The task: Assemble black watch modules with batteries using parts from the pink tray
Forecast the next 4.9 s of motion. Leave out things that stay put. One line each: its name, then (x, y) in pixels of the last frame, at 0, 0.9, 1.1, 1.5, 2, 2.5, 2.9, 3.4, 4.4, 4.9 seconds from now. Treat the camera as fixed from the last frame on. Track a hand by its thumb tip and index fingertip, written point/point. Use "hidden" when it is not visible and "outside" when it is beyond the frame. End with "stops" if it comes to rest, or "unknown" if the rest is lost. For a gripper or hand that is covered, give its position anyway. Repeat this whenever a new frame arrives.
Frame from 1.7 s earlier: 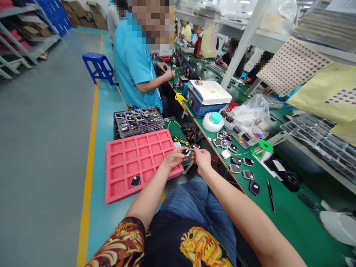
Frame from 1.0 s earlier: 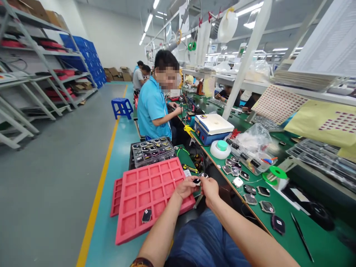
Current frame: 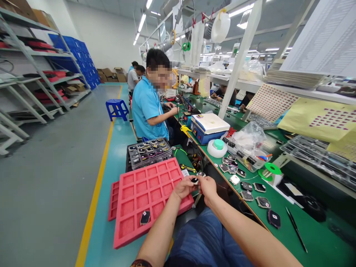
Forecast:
silver-framed black watch module: (194, 180) (213, 202) (216, 206) (216, 209) (215, 211) (216, 212) (223, 217) (224, 220) (228, 221) (225, 221)
silver-framed black watch module: (201, 175) (221, 188) (224, 192) (224, 194) (223, 196) (225, 197) (231, 201) (233, 205) stops
left hand: (194, 186)/(198, 180) (216, 214)/(217, 198) (219, 218)/(220, 202) (217, 223)/(220, 205) (216, 224)/(219, 207) (218, 226)/(220, 208) (225, 231)/(228, 213) (225, 235)/(228, 216) (231, 237)/(234, 218) (229, 236)/(230, 217)
right hand: (198, 177)/(201, 181) (219, 195)/(224, 200) (222, 199)/(227, 204) (223, 203)/(228, 207) (222, 205)/(226, 208) (223, 206)/(228, 209) (229, 211)/(234, 214) (232, 216)/(236, 218) stops

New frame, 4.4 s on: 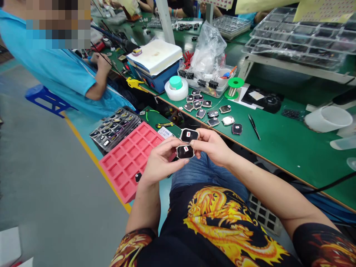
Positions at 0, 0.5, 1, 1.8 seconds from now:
silver-framed black watch module: (185, 151) (184, 152) (195, 149) (222, 119)
silver-framed black watch module: (189, 136) (188, 136) (224, 116) (244, 115)
left hand: (190, 161)/(189, 146) (189, 161)/(188, 147) (199, 155)/(199, 145) (225, 124)/(226, 115)
right hand: (188, 144)/(195, 144) (188, 145)/(195, 145) (225, 122)/(231, 125) (240, 118)/(247, 114)

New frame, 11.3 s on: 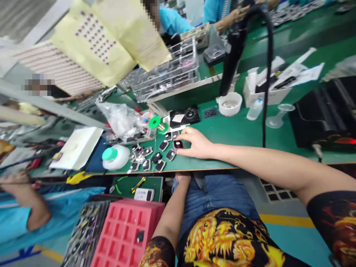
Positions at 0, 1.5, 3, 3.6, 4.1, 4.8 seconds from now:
dark purple watch module with battery: (178, 145) (180, 152) (178, 156) (173, 156) stops
left hand: (194, 172)/(190, 168) (179, 155)/(180, 154) (181, 156)/(176, 149) (175, 155)/(169, 149) stops
right hand: (176, 152)/(175, 141) (175, 142)/(182, 161) (181, 152)/(177, 148) (181, 153)/(176, 150) stops

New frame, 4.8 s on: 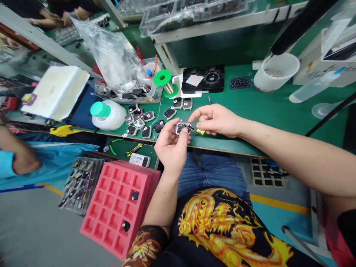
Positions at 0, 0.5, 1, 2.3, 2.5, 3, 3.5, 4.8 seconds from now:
dark purple watch module with battery: (183, 128) (183, 129) (183, 129) (188, 126) (189, 126) (191, 126) (188, 126) (183, 124)
left hand: (189, 127)/(179, 119) (188, 129)/(180, 120) (188, 128)/(180, 119) (192, 130)/(186, 117) (194, 131)/(186, 118) (197, 131)/(189, 119) (193, 128)/(185, 119) (178, 126)/(182, 113)
right hand: (198, 130)/(190, 124) (195, 131)/(189, 126) (196, 132)/(189, 127) (191, 128)/(186, 119) (190, 128)/(187, 119) (192, 127)/(187, 120) (191, 128)/(193, 126) (190, 137)/(188, 119)

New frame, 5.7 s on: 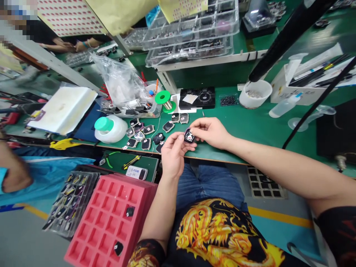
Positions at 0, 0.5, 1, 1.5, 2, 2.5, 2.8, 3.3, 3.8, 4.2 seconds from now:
dark purple watch module with battery: (189, 136) (189, 135) (188, 133) (189, 135) (188, 130) (194, 132) stops
left hand: (183, 134)/(184, 134) (187, 140)/(186, 138) (186, 137)/(188, 134) (187, 137)/(189, 136) (187, 137)/(188, 133) (188, 135)/(194, 134) stops

